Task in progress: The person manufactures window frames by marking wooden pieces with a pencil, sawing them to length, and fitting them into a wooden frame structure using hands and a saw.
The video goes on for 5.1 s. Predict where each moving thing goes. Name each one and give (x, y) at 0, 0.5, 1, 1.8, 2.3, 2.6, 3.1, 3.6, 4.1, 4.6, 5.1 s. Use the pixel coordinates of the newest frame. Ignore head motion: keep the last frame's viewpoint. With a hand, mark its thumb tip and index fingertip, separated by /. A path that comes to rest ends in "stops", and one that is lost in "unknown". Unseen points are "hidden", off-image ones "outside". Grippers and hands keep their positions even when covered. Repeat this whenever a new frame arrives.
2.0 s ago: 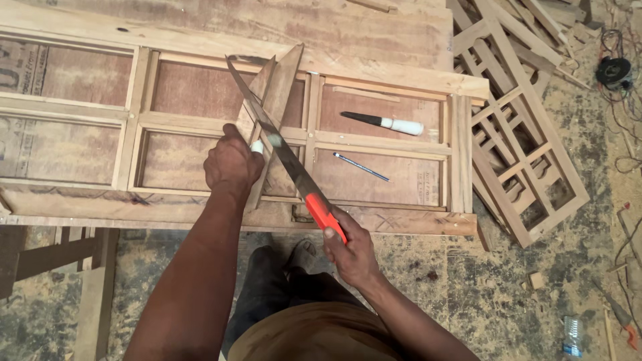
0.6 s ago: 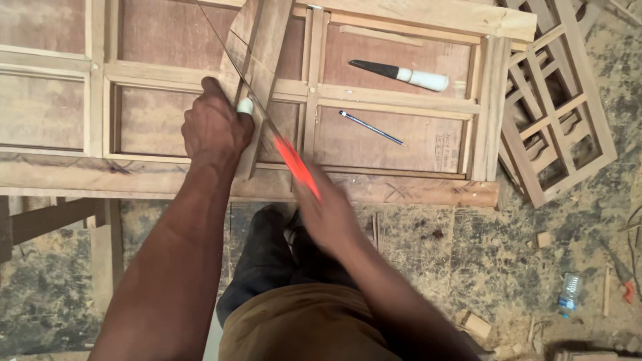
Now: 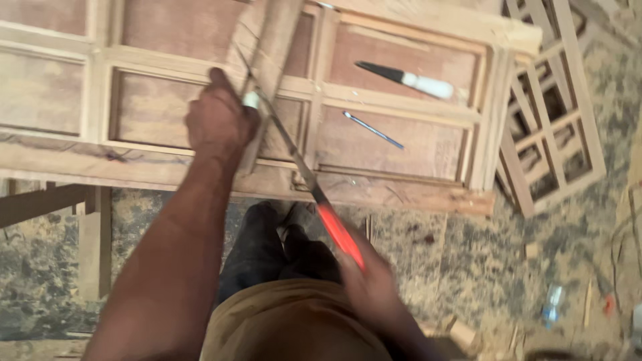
hand saw with red handle: (304, 170) (295, 169) (294, 171) (253, 108) (394, 225) (456, 134) (447, 115) stops
blue pencil: (374, 130) (374, 130) (374, 130) (374, 130) (374, 130) (374, 130) (374, 130) (360, 140) (340, 155) (387, 185) (381, 180)
wooden miter box: (258, 60) (258, 60) (258, 60) (258, 60) (232, 67) (144, 68) (100, 82) stops
thin wooden strip: hidden hidden hidden hidden (186, 213) (113, 201) (99, 253) (44, 192) (238, 32) (274, 96) (285, 106)
left hand: (251, 115)/(214, 89) (241, 106)/(209, 85) (246, 111)/(213, 91) (245, 110)/(211, 94) (223, 99)/(179, 70) (133, 107)/(86, 86) (91, 175)/(21, 156) (47, 210)/(40, 189) (219, 98)/(197, 50) (286, 130)/(275, 127) (287, 136)/(283, 133)
right hand: (343, 248)/(339, 216) (334, 254)/(334, 218) (331, 254)/(329, 224) (279, 164)/(281, 142) (413, 294)/(424, 271) (437, 203)/(460, 189) (376, 166)/(380, 153) (346, 147)/(346, 136) (288, 154)/(287, 156) (368, 174)/(363, 166) (360, 161)/(354, 154)

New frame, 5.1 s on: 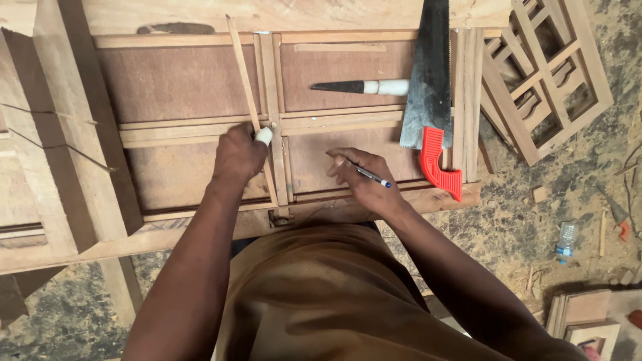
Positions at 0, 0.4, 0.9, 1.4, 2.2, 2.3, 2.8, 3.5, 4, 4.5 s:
hand saw with red handle: (430, 100) (430, 100) (430, 100) (430, 100) (430, 100) (430, 100) (417, 88) (206, 126) (109, 208) (82, 241)
blue pencil: (363, 170) (331, 136) (304, 143) (300, 141) (351, 137) (353, 164) stops
thin wooden strip: (253, 112) (253, 101) (249, 103) (247, 101) (253, 93) (246, 104) outside outside outside outside
left hand: (261, 143)/(257, 140) (261, 147)/(258, 148) (257, 147)/(252, 153) (257, 146)/(253, 151) (259, 150)/(258, 146) (237, 153)/(243, 120) outside outside outside (7, 215)/outside
right hand: (336, 163)/(330, 153) (309, 125)/(298, 127) (285, 132)/(282, 131) (281, 130)/(277, 129) (336, 155)/(337, 154) (359, 160)/(361, 149) (395, 166)/(422, 132) (258, 220)/(261, 207) (158, 262)/(160, 238) (128, 307)/(139, 276)

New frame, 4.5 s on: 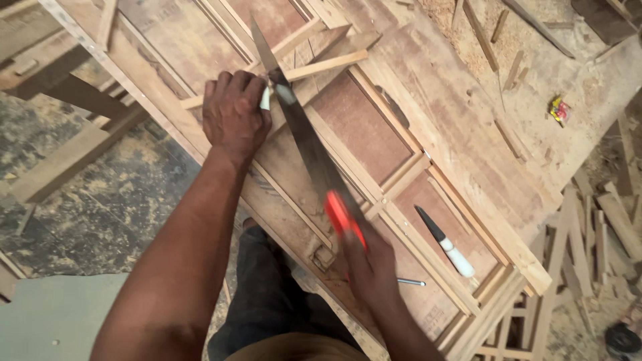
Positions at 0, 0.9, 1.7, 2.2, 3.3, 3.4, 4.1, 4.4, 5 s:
hand saw with red handle: (316, 160) (332, 201) (293, 124) (288, 120) (465, 157) (499, 182) (505, 204) stops
white-handled knife: (444, 242) (444, 242) (444, 242) (444, 242) (444, 242) (444, 242) (444, 242) (444, 242) (444, 222)
wooden miter box: (299, 80) (299, 80) (299, 80) (299, 80) (335, 70) (357, 76) stops
thin wooden strip: (276, 79) (280, 80) (279, 87) (277, 83) (285, 82) (326, 116) (358, 200) (364, 210) (361, 218)
left hand: (261, 97)/(265, 80) (259, 109)/(267, 83) (259, 103)/(264, 88) (263, 106)/(263, 91) (285, 97)/(286, 73) (315, 124)/(321, 105) (358, 193)/(356, 181) (370, 198)/(361, 195) (366, 204)/(358, 200)
right hand: (350, 232)/(343, 217) (365, 278)/(365, 250) (317, 192)/(319, 180) (312, 187)/(314, 177) (452, 223)/(474, 210) (482, 240)/(507, 234) (472, 249)/(481, 236) (463, 247)/(470, 234) (454, 231)/(460, 224)

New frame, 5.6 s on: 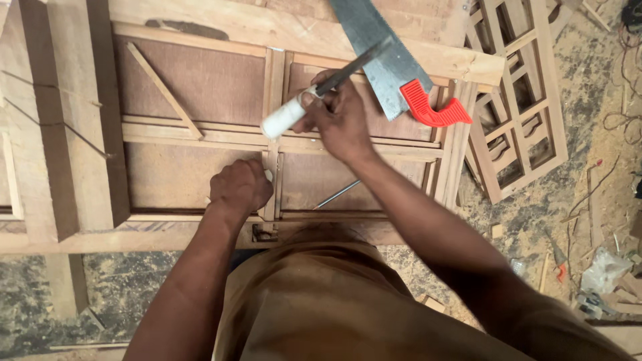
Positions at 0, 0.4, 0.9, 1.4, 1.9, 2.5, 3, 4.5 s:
white-handled knife: (319, 90) (317, 94) (322, 107) (236, 96) (205, 129) (217, 120) (241, 171) (243, 205)
thin wooden strip: (266, 186) (263, 182) (233, 165) (240, 182) (234, 182) (233, 159) stops
left hand: (258, 176)/(254, 180) (258, 167)/(254, 174) (253, 163)/(240, 165) (252, 173)/(247, 170) (248, 187)/(243, 168) (232, 198)/(233, 180) (207, 211)/(214, 180) (200, 213)/(207, 184)
right hand: (305, 95)/(315, 84) (298, 103)/(304, 90) (308, 112)/(317, 95) (225, 114)/(231, 99) (211, 145)/(199, 125) (221, 142)/(213, 115) (244, 183)/(229, 169) (246, 206)/(223, 198)

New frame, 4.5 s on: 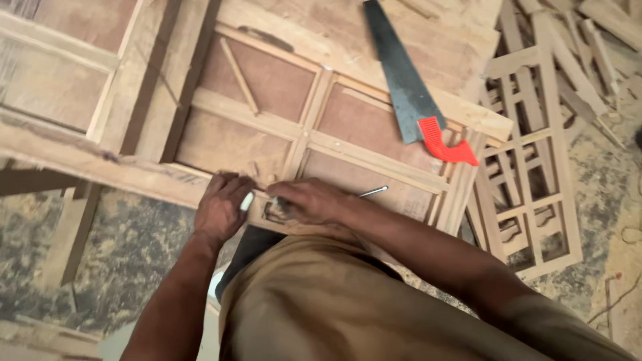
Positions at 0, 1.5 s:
white-handled knife: (281, 204) (381, 175)
left hand: (241, 209)/(253, 185) (256, 329)/(254, 319)
right hand: (283, 205)/(268, 193) (371, 185)/(371, 175)

